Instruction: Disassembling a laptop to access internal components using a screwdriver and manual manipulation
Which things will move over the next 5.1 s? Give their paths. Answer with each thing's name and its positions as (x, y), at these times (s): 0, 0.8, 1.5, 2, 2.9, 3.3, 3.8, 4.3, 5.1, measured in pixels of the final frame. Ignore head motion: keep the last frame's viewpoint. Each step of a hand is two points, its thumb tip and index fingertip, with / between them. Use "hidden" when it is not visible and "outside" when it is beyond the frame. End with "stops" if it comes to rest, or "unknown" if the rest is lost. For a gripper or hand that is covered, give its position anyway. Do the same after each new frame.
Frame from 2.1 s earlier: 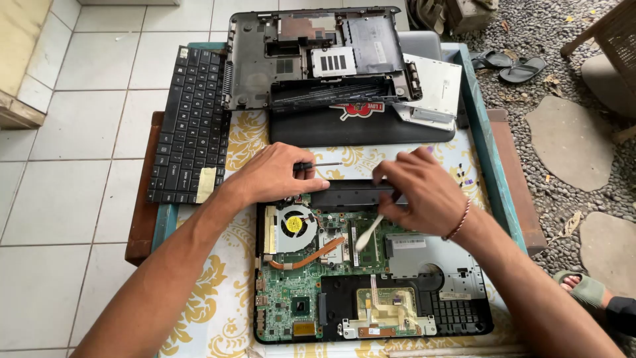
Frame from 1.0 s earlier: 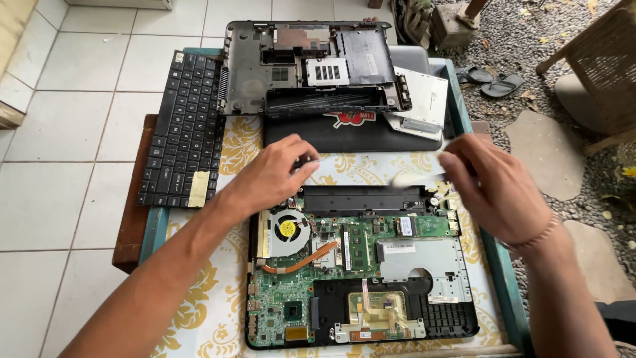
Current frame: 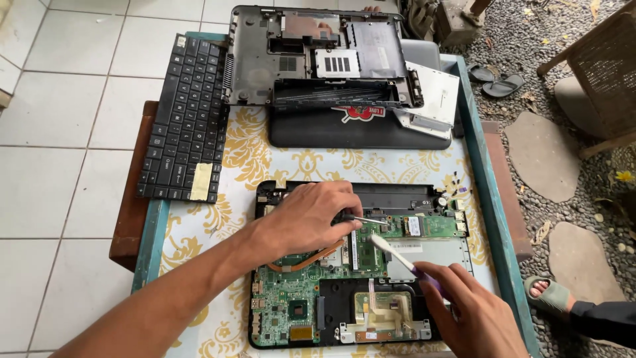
red and black screwdriver: (350, 217) (351, 209) (363, 214) (372, 228) (381, 219) (321, 153) (334, 151) (357, 188) (361, 204)
white and purple toothbrush: (412, 268) (377, 321) (395, 327) (392, 314) (392, 312) (392, 311) (400, 309) (395, 318) (388, 324)
green RAM stick: (369, 252) (369, 252) (369, 252) (377, 251) (383, 242) (331, 164) stops
left hand: (359, 225)/(354, 218) (368, 219)/(359, 214) (387, 246)/(372, 216) (366, 272)/(365, 228) (390, 274)/(386, 213) (351, 178)/(325, 142) (355, 171)/(321, 152) (381, 216)/(364, 191) (375, 214)/(369, 209)
right hand: (423, 286)/(415, 267) (397, 304)/(369, 272) (424, 303)/(392, 274) (402, 298)/(396, 264) (393, 293)/(395, 260) (392, 294)/(394, 258) (396, 294)/(400, 256) (404, 306)/(387, 271) (401, 310)/(378, 279)

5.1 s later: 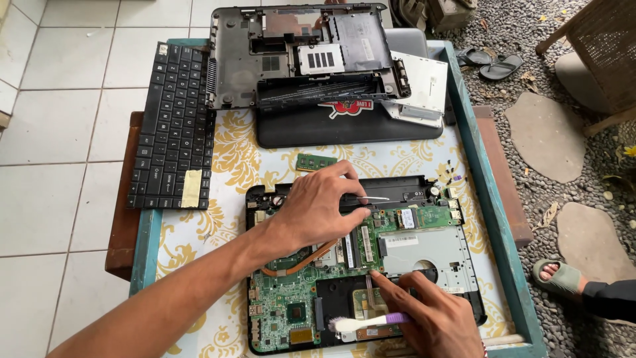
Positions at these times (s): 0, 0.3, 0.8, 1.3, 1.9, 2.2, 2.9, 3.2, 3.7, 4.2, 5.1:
red and black screwdriver: (353, 200) (362, 204) (383, 238) (385, 224) (331, 164) (314, 139) (322, 161) (322, 159) (321, 155) (322, 175) (339, 185)
white and purple toothbrush: (388, 319) (399, 321) (398, 315) (403, 317) (476, 220) (390, 138) (367, 201) (366, 202) (379, 177) (382, 176) (398, 179)
green RAM stick with blue and white label: (366, 244) (366, 244) (376, 250) (378, 240) (367, 151) (337, 140) (340, 166) (338, 164) (341, 159) (341, 172) (369, 181)
left hand: (367, 209)/(362, 205) (383, 229)/(368, 210) (374, 274)/(384, 224) (403, 267)/(399, 206) (350, 145)/(379, 131) (324, 149)/(342, 112) (319, 191)/(351, 138) (317, 184)/(349, 137) (314, 176)/(349, 134) (320, 166)/(356, 149) (367, 217)/(370, 148)
right hand: (401, 304)/(375, 274) (412, 297)/(390, 270) (401, 296)/(393, 271) (401, 295)/(396, 272) (445, 212)/(442, 223) (402, 152)/(382, 152) (371, 206)/(355, 192) (368, 209)/(360, 194) (386, 188)/(373, 171) (388, 187)/(375, 172) (372, 194)/(387, 210)

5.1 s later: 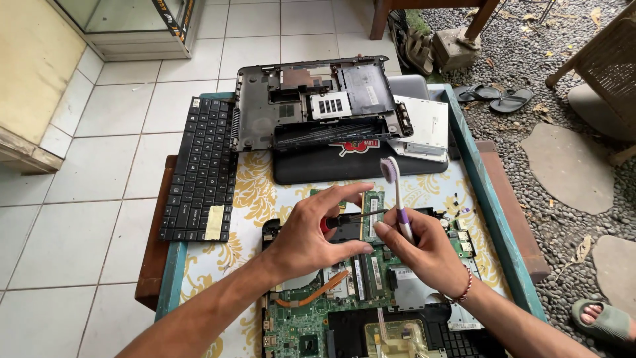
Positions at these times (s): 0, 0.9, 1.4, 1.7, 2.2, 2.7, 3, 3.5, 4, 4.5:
red and black screwdriver: (345, 219) (322, 199) (323, 203) (322, 198) (325, 203) (317, 196) (316, 200) (333, 221) (338, 213) (323, 212)
white and purple toothbrush: (401, 213) (384, 214) (383, 220) (380, 221) (399, 204) (398, 203) (397, 203) (387, 222) (401, 211) (397, 209)
green RAM stick with blue and white label: (373, 215) (345, 199) (347, 202) (347, 198) (350, 212) (347, 199) (347, 205) (364, 220) (369, 224) (364, 217)
left hand: (372, 249)/(371, 185) (341, 225)/(349, 169) (340, 228)/(351, 173) (342, 225)/(348, 167) (347, 235)/(358, 178) (344, 229)/(349, 167) (344, 232)/(353, 171) (367, 245)/(362, 185) (362, 224)/(345, 212) (350, 220)/(351, 217)
right hand: (377, 228)/(393, 242) (388, 216)/(384, 218) (387, 222)/(379, 223) (384, 225)/(379, 225) (402, 207)/(393, 210) (402, 207)/(393, 201) (399, 207)/(392, 201) (373, 232)/(376, 230) (391, 217)/(391, 223) (390, 221)/(389, 211)

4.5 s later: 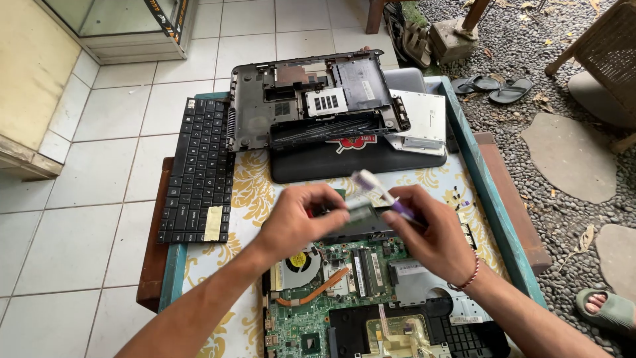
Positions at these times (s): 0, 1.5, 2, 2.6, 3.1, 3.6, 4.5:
red and black screwdriver: (320, 209) (324, 195) (329, 210) (331, 216) (308, 185) (312, 188) (304, 178)
white and purple toothbrush: (395, 204) (398, 200) (398, 212) (389, 206) (378, 210) stops
green RAM stick with blue and white label: (362, 213) (354, 200) (363, 200) (365, 223) (342, 185) (343, 193) (335, 180)
left hand: (347, 217)/(348, 214) (344, 204)/(346, 200) (360, 218)/(360, 204) (352, 231)/(358, 224) (331, 195)/(333, 183) (335, 198)/(337, 187) (328, 187)/(326, 177)
right hand: (388, 216)/(386, 206) (383, 221)/(386, 205) (384, 216)/(382, 222) (385, 218)/(385, 212) (385, 208)/(379, 211) (387, 208)/(383, 209) (387, 208)/(383, 215)

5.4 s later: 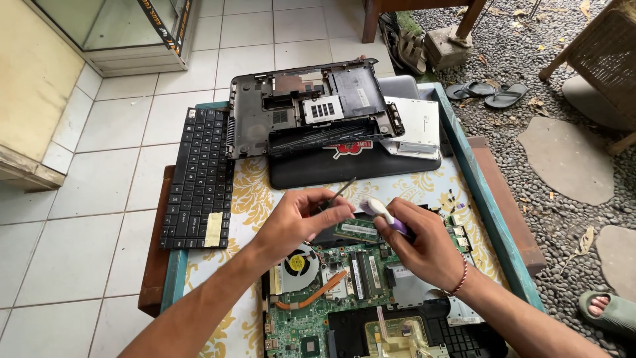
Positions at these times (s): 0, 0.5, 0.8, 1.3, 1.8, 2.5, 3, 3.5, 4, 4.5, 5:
red and black screwdriver: (326, 204) (326, 213) (304, 186) (305, 189) (300, 186) (307, 190) (351, 238) (324, 197) (350, 205) (465, 226) (450, 248)
white and purple toothbrush: (394, 222) (391, 203) (385, 200) (371, 219) (395, 187) (407, 190) (435, 179) (389, 197) stops
green RAM stick with blue and white label: (358, 230) (358, 219) (333, 188) (335, 189) (326, 184) (324, 200) (320, 203) stops
left hand: (349, 212)/(350, 211) (345, 231)/(350, 224) (325, 192)/(326, 186) (325, 192)/(328, 187) (316, 185)/(319, 179) (315, 194)/(318, 189) (363, 241)/(362, 238) (339, 193)/(344, 200) (346, 204)/(356, 194) (374, 260)/(379, 232) (368, 267)/(379, 245)
right hand: (380, 221)/(388, 235) (383, 217)/(383, 211) (389, 205)/(381, 201) (376, 221)/(366, 218) (400, 193)/(396, 187) (398, 198)/(406, 197) (433, 195)/(431, 191) (402, 202)/(392, 193) (392, 211)/(383, 189) (477, 216)/(473, 216) (444, 251)/(449, 243)

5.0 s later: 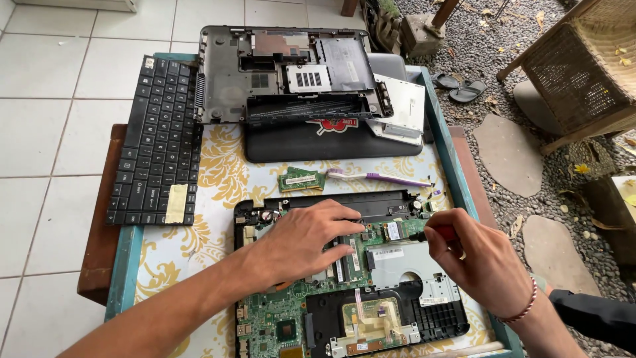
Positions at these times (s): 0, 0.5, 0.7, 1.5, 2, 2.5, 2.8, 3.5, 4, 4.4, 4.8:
red and black screwdriver: (435, 235) (427, 235) (422, 239) (418, 234) (415, 232) (417, 229) (418, 229) (428, 224) (434, 223) (422, 206) (433, 178)
left hand: (350, 251)/(362, 229) (350, 250)/(359, 232) (349, 249)/(359, 232) (349, 250)/(358, 232) (350, 250)/(359, 232) (350, 251)/(359, 233) (349, 250)/(359, 232) (350, 249)/(359, 232) (361, 247)/(364, 231) (352, 222)/(350, 216) (291, 175)/(294, 174)
right hand: (429, 238)/(434, 230) (423, 241)/(426, 233) (420, 247)/(418, 239) (404, 241)/(408, 227) (421, 245)/(401, 230) (403, 245)/(409, 222) (417, 245)/(405, 224) (417, 233)/(416, 218) (420, 233)/(419, 214) (409, 212)/(413, 192) (426, 178)/(438, 164)

